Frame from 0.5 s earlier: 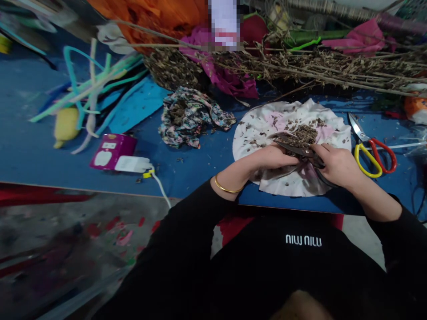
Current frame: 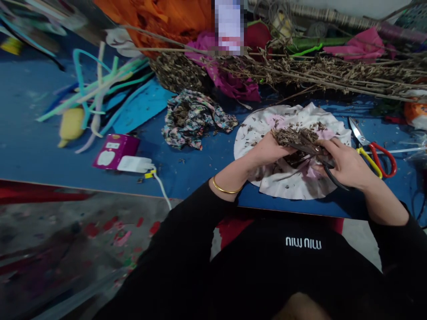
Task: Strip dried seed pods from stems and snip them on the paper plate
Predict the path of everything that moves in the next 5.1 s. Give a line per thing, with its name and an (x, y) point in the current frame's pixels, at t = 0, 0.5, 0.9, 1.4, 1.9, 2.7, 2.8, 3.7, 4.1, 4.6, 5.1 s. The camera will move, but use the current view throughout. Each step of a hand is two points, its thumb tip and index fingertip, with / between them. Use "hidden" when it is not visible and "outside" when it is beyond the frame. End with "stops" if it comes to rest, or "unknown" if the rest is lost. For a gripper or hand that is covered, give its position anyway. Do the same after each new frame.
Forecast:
dark metal scissors: (318, 150) (313, 157) (312, 154) (314, 155) (312, 156) stops
left hand: (299, 149)/(298, 143) (302, 160)/(303, 151) (305, 159)/(304, 149) (301, 159)/(296, 159) (303, 160)/(300, 160) (302, 160)/(301, 161) (302, 161)/(301, 161) (304, 162)/(303, 163) (304, 162)/(293, 166) (305, 163)/(294, 166) (305, 165)/(297, 166)
right hand: (315, 163)/(314, 143) (313, 167)/(311, 149) (316, 166)/(312, 150) (313, 165)/(311, 146) (315, 167)/(312, 152) (313, 167)/(311, 147) (310, 166)/(310, 145) (313, 166)/(310, 149) stops

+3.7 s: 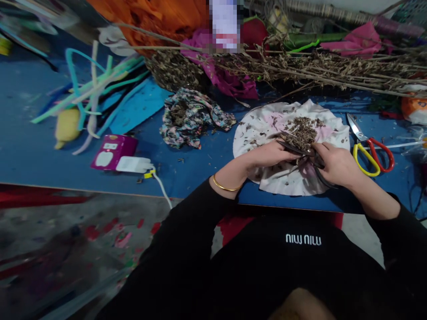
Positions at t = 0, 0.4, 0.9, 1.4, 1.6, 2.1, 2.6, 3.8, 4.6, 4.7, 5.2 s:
dark metal scissors: (308, 155) (308, 154) (308, 153) (308, 154) (309, 151) (316, 148) (314, 149) (314, 150) (312, 149) stops
left hand: (303, 159)/(303, 160) (303, 159)/(292, 163) (304, 159)/(293, 163) (304, 161)/(296, 163) (303, 161)/(297, 159) (301, 148)/(298, 150) (302, 149)/(302, 145) (300, 146)/(289, 151) (299, 149)/(296, 152) (300, 150)/(298, 153) (300, 149)/(301, 152)

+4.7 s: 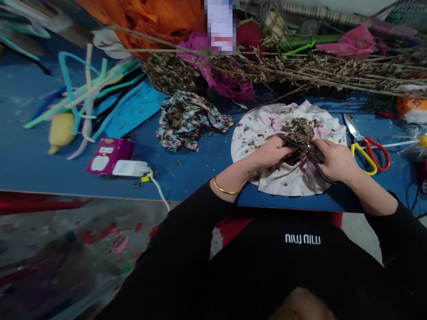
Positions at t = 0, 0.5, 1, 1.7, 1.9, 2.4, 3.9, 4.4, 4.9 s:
left hand: (297, 150)/(296, 153) (297, 150)/(299, 152) (297, 150)/(299, 153) (298, 151)/(301, 153) (298, 151)/(303, 153) (298, 151)/(302, 153) (296, 145)/(295, 142) (298, 148)/(288, 153) (295, 150)/(288, 155)

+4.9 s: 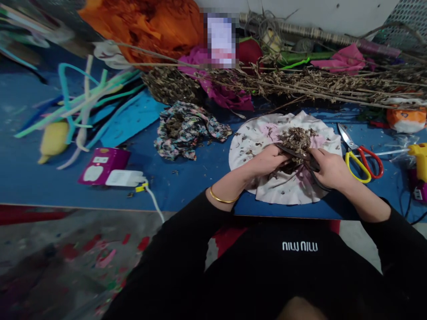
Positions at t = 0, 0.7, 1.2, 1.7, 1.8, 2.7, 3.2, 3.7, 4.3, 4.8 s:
dark metal scissors: (305, 158) (305, 158) (303, 159) (313, 150) (312, 151) (307, 155) (306, 154) stops
left hand: (292, 158)/(285, 164) (294, 161)/(286, 165) (296, 161)/(291, 167) (291, 146)/(286, 146) (292, 147)/(286, 148) (293, 152)/(290, 155) (293, 153)/(289, 156) (292, 155)/(291, 159) (294, 157)/(292, 161) (292, 154)/(291, 157)
right hand: (311, 167)/(306, 152) (310, 167)/(306, 152) (307, 167)/(304, 154) (314, 162)/(312, 144) (313, 163)/(311, 144) (309, 164)/(307, 148) (311, 165)/(306, 149) (311, 165)/(307, 153) (308, 166)/(306, 150) (309, 165)/(305, 149)

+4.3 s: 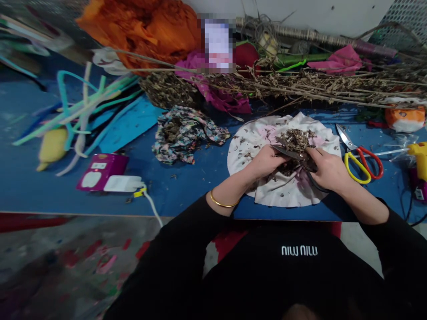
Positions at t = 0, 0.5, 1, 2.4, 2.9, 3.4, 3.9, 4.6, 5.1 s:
left hand: (293, 159)/(291, 163) (291, 155)/(290, 159) (291, 148)/(287, 150) (292, 153)/(286, 157) (294, 156)/(288, 160) (293, 158)/(287, 163) (291, 159)/(292, 162) (291, 160)/(288, 165) (290, 153)/(283, 154)

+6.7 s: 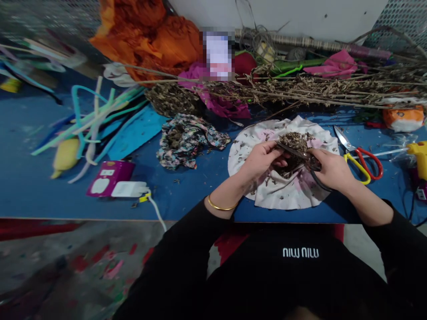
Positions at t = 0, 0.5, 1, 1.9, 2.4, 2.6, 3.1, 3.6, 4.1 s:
dark metal scissors: (308, 158) (306, 161) (304, 160) (306, 160) (304, 159) (306, 160) (308, 156) (314, 144) (311, 146)
left hand: (284, 150)/(285, 151) (288, 156)/(286, 158) (287, 158)/(285, 161) (287, 158)/(289, 158) (288, 158)/(287, 159) (289, 158)/(287, 159) (274, 155)/(283, 146) (282, 141)/(285, 133) (284, 146)/(283, 143)
right hand: (311, 166)/(306, 153) (309, 170)/(306, 156) (309, 169)/(305, 154) (309, 169)/(305, 155) (307, 168)/(304, 154) (309, 167)/(306, 160) (307, 168)/(307, 147) (312, 157)/(314, 138) (314, 157)/(315, 136)

